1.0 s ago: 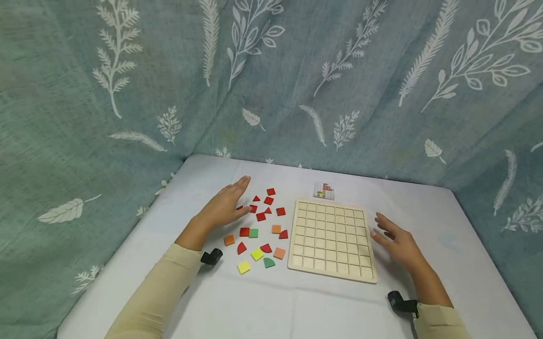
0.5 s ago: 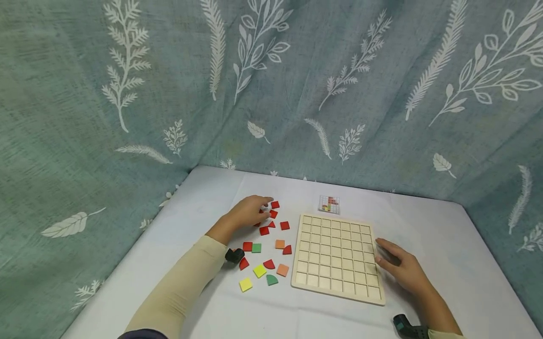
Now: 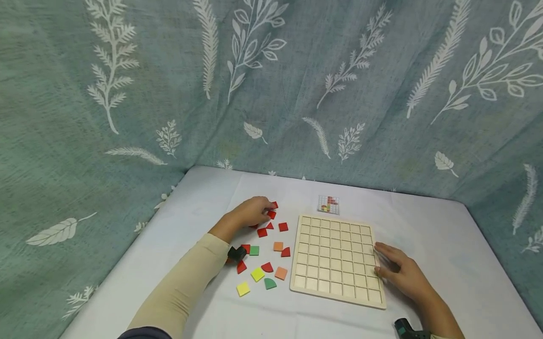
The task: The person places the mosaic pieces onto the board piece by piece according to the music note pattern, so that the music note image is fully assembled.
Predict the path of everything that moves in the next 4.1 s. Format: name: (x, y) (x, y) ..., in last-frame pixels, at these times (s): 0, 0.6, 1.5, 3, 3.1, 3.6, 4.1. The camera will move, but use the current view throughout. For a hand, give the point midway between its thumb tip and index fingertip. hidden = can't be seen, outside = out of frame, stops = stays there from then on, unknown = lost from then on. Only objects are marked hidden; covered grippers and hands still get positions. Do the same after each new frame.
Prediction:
red square tile: (271, 215) (280, 208) (314, 214) (333, 223) stops
left hand: (263, 214) (272, 210) (307, 215) (326, 222) stops

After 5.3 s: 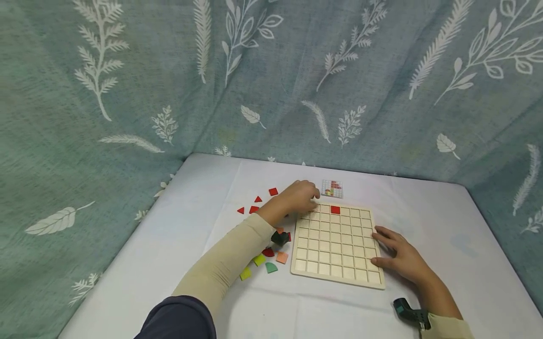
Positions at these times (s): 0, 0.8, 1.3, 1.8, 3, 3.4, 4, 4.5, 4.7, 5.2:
red triangle tile: (258, 200) (258, 200) (258, 200) (272, 199) (326, 202) (337, 205) (345, 209) stops
left hand: (308, 201) (252, 197) (248, 200) (263, 200) (317, 204) (329, 207) (335, 212) stops

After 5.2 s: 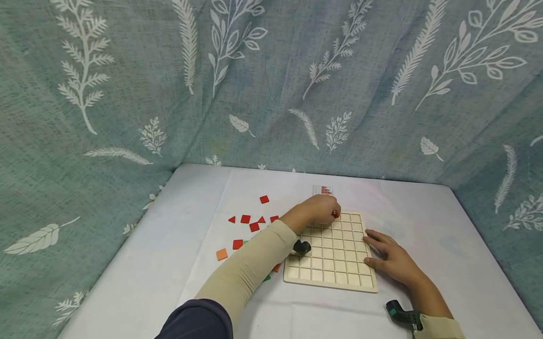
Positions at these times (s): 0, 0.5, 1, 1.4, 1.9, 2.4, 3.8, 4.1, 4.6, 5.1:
red square tile: (264, 199) (264, 199) (264, 199) (264, 199) (264, 198) (264, 198) (308, 216) (320, 224) (325, 225) (326, 225)
left hand: (323, 217) (323, 217) (315, 212) (283, 202) (258, 198) (256, 200) (299, 216) (310, 224) (316, 227) (319, 226)

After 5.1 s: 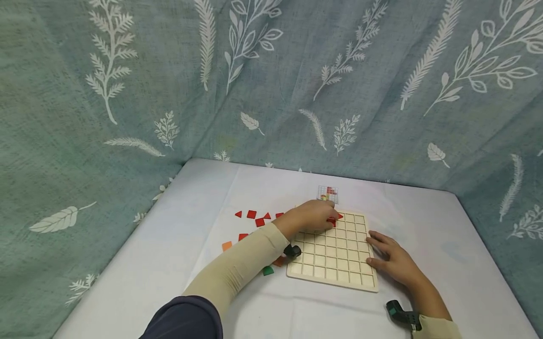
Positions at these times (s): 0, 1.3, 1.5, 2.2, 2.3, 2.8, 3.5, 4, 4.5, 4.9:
red square tile: (279, 216) (279, 216) (279, 216) (279, 216) (279, 216) (282, 215) (312, 212) (333, 214) (343, 220) (343, 222)
left hand: (324, 225) (314, 218) (302, 216) (265, 209) (266, 211) (276, 215) (305, 214) (324, 217) (335, 221) (334, 225)

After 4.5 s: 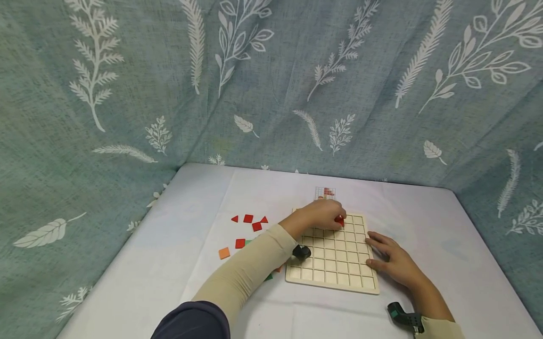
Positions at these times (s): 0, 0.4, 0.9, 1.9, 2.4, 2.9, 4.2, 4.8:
red triangle tile: (264, 220) (264, 220) (264, 220) (264, 220) hidden hidden (278, 212) (304, 212)
left hand: (332, 223) (332, 226) (330, 229) (323, 228) (298, 216) (269, 214) (269, 216) (293, 216)

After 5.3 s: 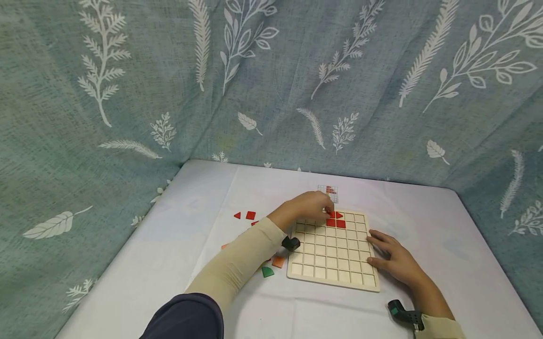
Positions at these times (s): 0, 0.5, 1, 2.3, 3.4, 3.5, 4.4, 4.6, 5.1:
red triangle tile: (328, 212) (344, 217) (353, 222) (350, 224) stops
left hand: (320, 216) (334, 219) (342, 225) (337, 227) (304, 216) (298, 216) (248, 214) (245, 216) (250, 210)

